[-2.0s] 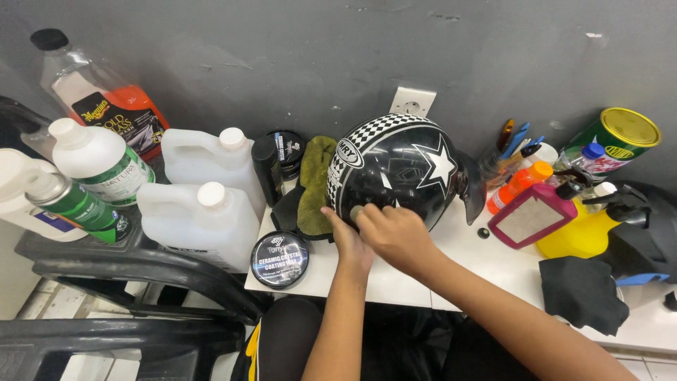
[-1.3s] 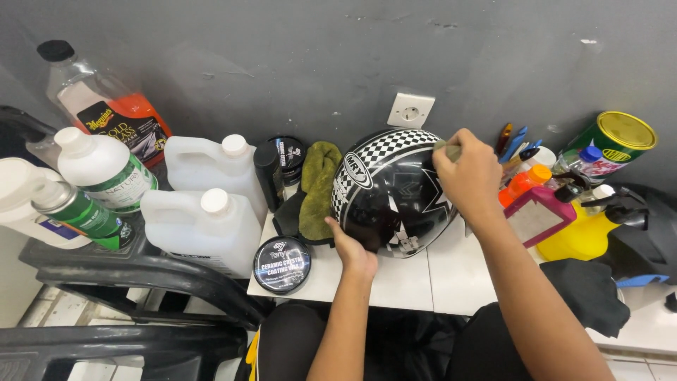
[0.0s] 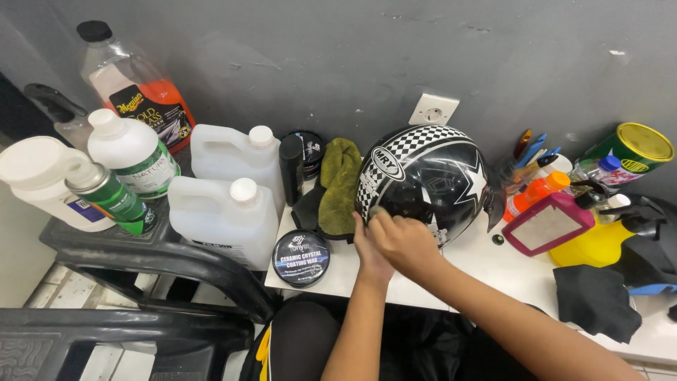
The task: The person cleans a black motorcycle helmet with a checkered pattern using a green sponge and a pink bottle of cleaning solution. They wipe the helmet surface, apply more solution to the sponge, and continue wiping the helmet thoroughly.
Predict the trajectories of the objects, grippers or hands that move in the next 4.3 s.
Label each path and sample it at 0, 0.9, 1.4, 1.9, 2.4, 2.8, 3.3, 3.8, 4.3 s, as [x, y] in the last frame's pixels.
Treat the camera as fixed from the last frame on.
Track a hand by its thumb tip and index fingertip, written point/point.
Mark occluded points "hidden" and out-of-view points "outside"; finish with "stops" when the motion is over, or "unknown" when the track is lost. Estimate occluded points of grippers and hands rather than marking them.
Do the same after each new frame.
black checkered helmet: [423, 185] [425, 178] [425, 185] [423, 194] [422, 197] [415, 197] [407, 198] stops
round green sponge: [378, 215] [389, 213] [420, 194] [445, 183] [454, 189] [490, 190] [480, 194] [474, 197] [476, 198]
left hand: [358, 214]/[382, 207] [356, 211]/[385, 202] [353, 211]/[377, 200] [348, 210]/[370, 203] [350, 205]/[370, 201] [348, 208]/[367, 205] [342, 218]/[360, 210] [339, 223]/[357, 212] [345, 222]/[363, 211]
right hand: [381, 222]/[383, 229] [390, 225]/[393, 234] [418, 201]/[423, 210] [436, 185]/[438, 189] [445, 188]/[448, 192] [490, 185]/[488, 186] [478, 187]/[476, 186] [474, 192]/[472, 192] [476, 193]/[473, 194]

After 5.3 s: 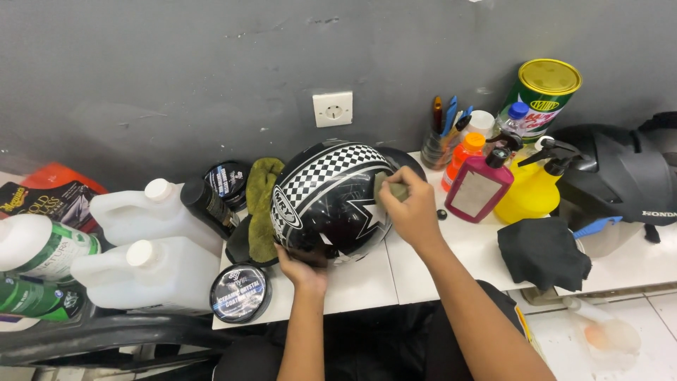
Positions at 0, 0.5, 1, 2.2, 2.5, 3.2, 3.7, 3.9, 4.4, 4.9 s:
round green sponge: [388, 189] [381, 189] [369, 194] [330, 209] [306, 250] [346, 208] [401, 191] [394, 186] [407, 189] [404, 193]
left hand: [276, 249]/[294, 232] [275, 249]/[295, 232] [276, 243]/[297, 228] [287, 237]/[310, 219] [285, 237]/[312, 224] [286, 239]/[308, 220] [283, 239]/[305, 220] [283, 239]/[305, 222] [283, 241]/[303, 224] [282, 243]/[301, 226]
right hand: [385, 184]/[385, 187] [377, 185]/[377, 189] [365, 189]/[367, 196] [330, 209]/[335, 215] [312, 256]/[317, 266] [345, 209]/[351, 219] [399, 182]/[400, 185] [394, 182]/[393, 182] [407, 183]/[407, 184] [402, 186]/[403, 187]

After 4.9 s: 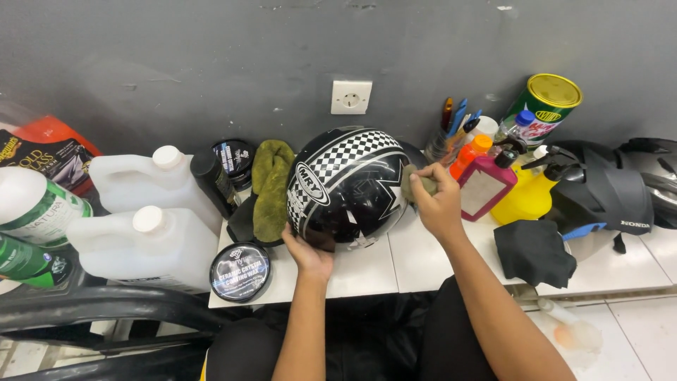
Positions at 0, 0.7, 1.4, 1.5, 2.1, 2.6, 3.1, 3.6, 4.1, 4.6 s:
black checkered helmet: [350, 188] [348, 189] [349, 184] [350, 184] [346, 177] [343, 175] [338, 178] [337, 180] stops
round green sponge: [416, 183] [411, 185] [339, 227] [332, 233] [329, 228] [339, 207] [406, 171] [410, 176] [396, 190] [384, 193]
left hand: [286, 225]/[306, 210] [286, 227]/[305, 209] [285, 227]/[307, 211] [286, 225]/[307, 211] [282, 218]/[307, 201] [274, 213]/[302, 197] [267, 211]/[294, 200] [269, 209]/[291, 199] [267, 213]/[287, 201] [267, 217]/[286, 202]
right hand: [415, 176]/[415, 177] [416, 178]/[413, 180] [339, 236]/[344, 244] [332, 241]/[338, 248] [333, 234]/[338, 240] [341, 209]/[347, 222] [410, 163]/[409, 168] [412, 171]/[411, 172] [400, 183]/[398, 189] [380, 189]/[381, 193]

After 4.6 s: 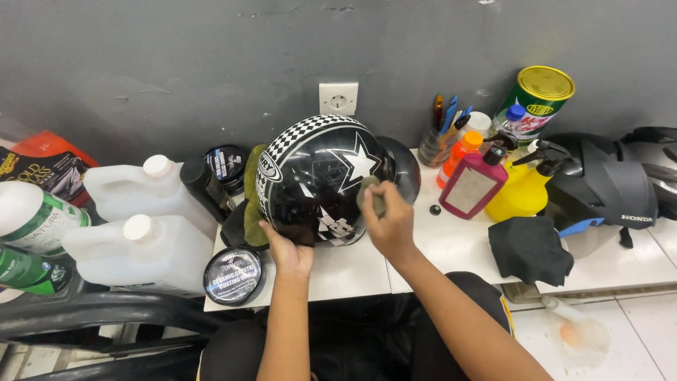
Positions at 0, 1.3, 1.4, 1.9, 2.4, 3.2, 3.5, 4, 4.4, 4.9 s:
round green sponge: [371, 195] [368, 183] [344, 205] [313, 235] [318, 240] [382, 189] [370, 200] [364, 205] [349, 220] [371, 211]
right hand: [367, 191]/[368, 195] [367, 177]/[366, 186] [336, 209]/[341, 214] [316, 242]/[321, 249] [324, 249]/[328, 253] [383, 188]/[383, 191] [374, 197]/[373, 199] [363, 205]/[364, 206] [347, 223]/[350, 223] [374, 208]/[375, 210]

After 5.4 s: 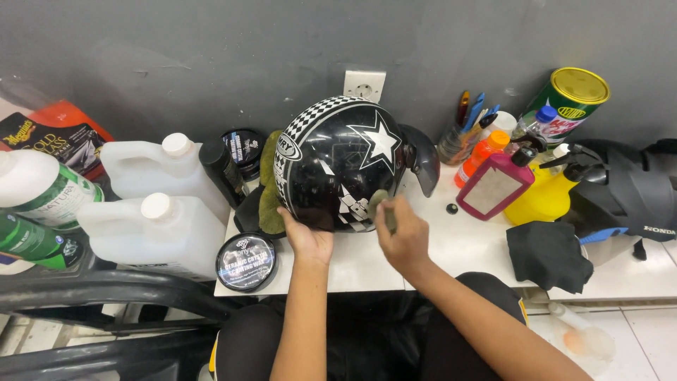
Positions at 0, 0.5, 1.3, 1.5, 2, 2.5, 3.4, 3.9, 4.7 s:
black checkered helmet: [342, 164] [341, 164] [340, 162] [341, 163] [344, 168] [367, 183] [375, 187] stops
round green sponge: [382, 208] [392, 203] [383, 226] [370, 238] [401, 232] [448, 228] [495, 237] [487, 238] [473, 231]
left hand: [277, 206]/[299, 186] [277, 207]/[299, 187] [278, 206]/[299, 187] [278, 206]/[299, 188] [280, 208]/[300, 193] [304, 224]/[324, 207] [413, 255]/[383, 229] [466, 237]/[458, 228] [461, 233]/[449, 209]
right hand: [379, 208]/[383, 212] [393, 201]/[395, 207] [379, 229]/[382, 229] [367, 238]/[370, 239] [397, 232]/[401, 226] [438, 225]/[444, 211] [481, 231]/[473, 226] [474, 226]/[471, 219] [444, 208]/[437, 202]

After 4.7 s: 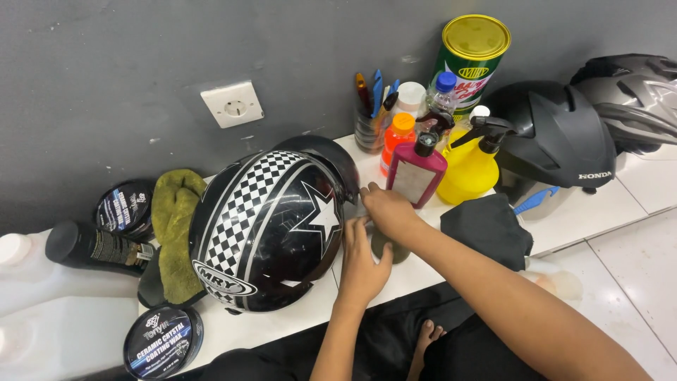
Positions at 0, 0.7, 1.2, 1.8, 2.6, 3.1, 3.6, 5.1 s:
small black bottle cap: [382, 203] [382, 202] [394, 194] [393, 184] [390, 176] [398, 174] [404, 170] [404, 149]
left hand: [388, 244]/[372, 218] [395, 248]/[367, 207] [406, 217]/[384, 184] [392, 198]/[387, 179] [398, 186]/[388, 172] [407, 185]/[394, 170] [410, 182]/[399, 163] [408, 161]/[398, 146]
right hand: [379, 206]/[370, 200] [386, 210]/[376, 195] [400, 196]/[383, 173] [397, 199]/[389, 158] [422, 178]/[407, 143] [421, 174]/[436, 148] [403, 175]/[422, 142] [433, 162]/[436, 137]

